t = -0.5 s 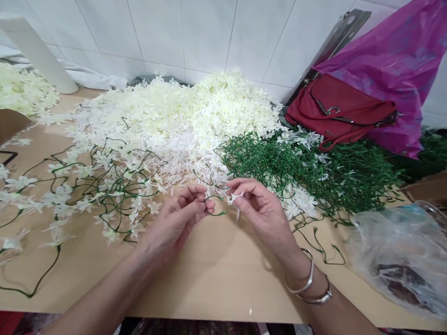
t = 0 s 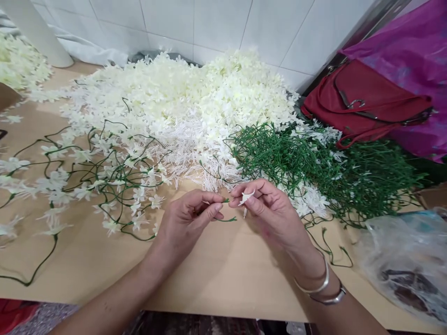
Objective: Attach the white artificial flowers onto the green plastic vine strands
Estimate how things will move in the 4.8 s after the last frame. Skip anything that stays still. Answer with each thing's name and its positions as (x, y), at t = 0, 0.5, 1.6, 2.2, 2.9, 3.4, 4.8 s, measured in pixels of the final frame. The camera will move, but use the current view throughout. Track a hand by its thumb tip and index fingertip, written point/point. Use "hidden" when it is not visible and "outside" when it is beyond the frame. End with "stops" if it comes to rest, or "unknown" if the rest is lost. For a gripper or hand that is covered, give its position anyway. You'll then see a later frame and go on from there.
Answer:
green plastic vine strand: (223, 207) (225, 211) (227, 221) (228, 222) (228, 220) (230, 231) (233, 185)
white artificial flower: (247, 199) (237, 207) (228, 211) (229, 210) (226, 209) (232, 222) hidden
left hand: (222, 205)/(222, 203) (222, 206)/(221, 211) (226, 210)/(225, 216) (226, 209)/(226, 216) (224, 209)/(223, 214) (224, 221)/(225, 230) (225, 191)/(232, 176)
right hand: (244, 197)/(246, 198) (234, 207)/(236, 206) (226, 211)/(231, 211) (229, 208)/(230, 205) (223, 208)/(230, 210) (252, 196)/(256, 199) (260, 185)/(257, 186)

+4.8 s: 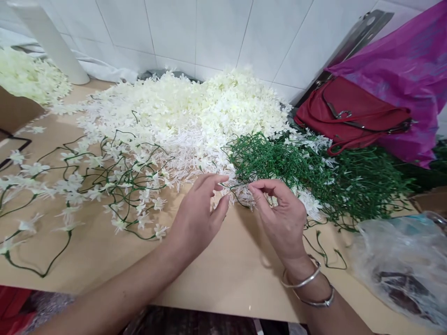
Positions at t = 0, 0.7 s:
green plastic vine strand: (229, 188) (214, 222)
left hand: (222, 193)/(228, 180) (232, 178)/(229, 183)
right hand: (253, 188)/(250, 188) (248, 198)/(249, 202)

